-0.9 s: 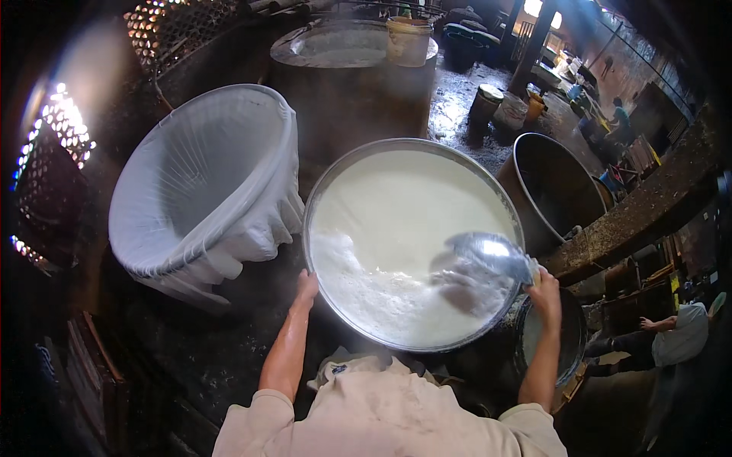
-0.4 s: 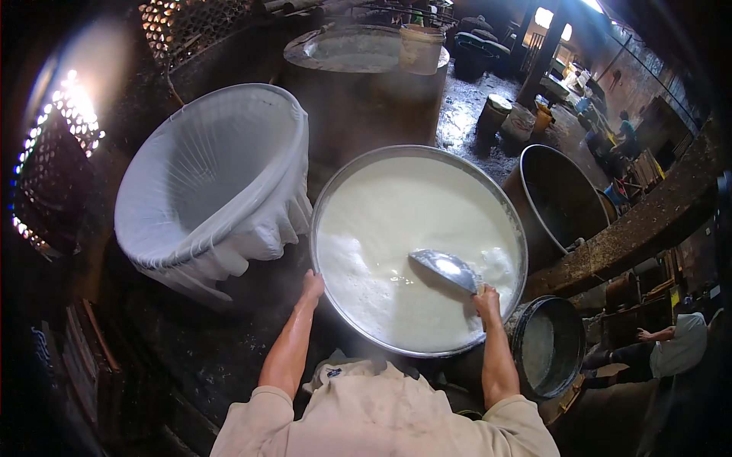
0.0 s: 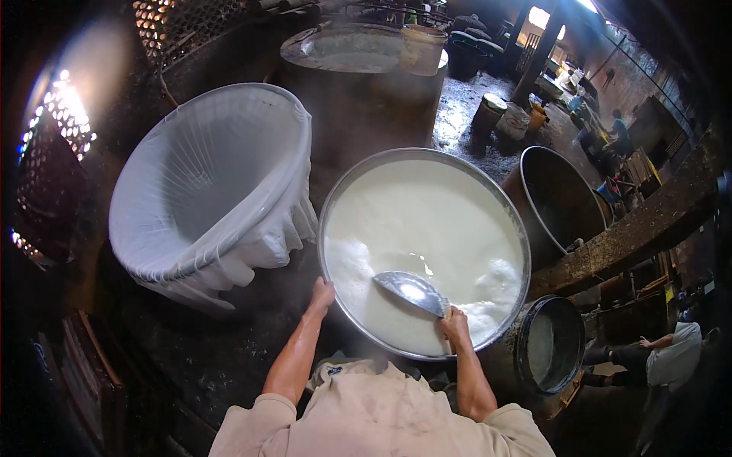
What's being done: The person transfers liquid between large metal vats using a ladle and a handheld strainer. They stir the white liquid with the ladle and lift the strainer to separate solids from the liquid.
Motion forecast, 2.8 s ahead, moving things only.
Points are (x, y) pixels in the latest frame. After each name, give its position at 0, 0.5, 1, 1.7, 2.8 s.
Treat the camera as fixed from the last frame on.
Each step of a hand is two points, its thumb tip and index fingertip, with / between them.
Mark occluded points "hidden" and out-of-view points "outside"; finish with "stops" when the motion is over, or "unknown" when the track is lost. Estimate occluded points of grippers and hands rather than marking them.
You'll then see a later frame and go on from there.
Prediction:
shallow metal ladle: (411, 292) (381, 283) (388, 227) (439, 305) (574, 338)
left hand: (331, 280)/(326, 279) (342, 285)/(341, 281) (342, 281)/(338, 279) (334, 278)/(331, 278) (320, 284)/(321, 283)
right hand: (444, 314)/(446, 309) (423, 312)/(426, 305) (422, 238)/(427, 233) (468, 315)/(470, 313) (573, 377)/(582, 363)

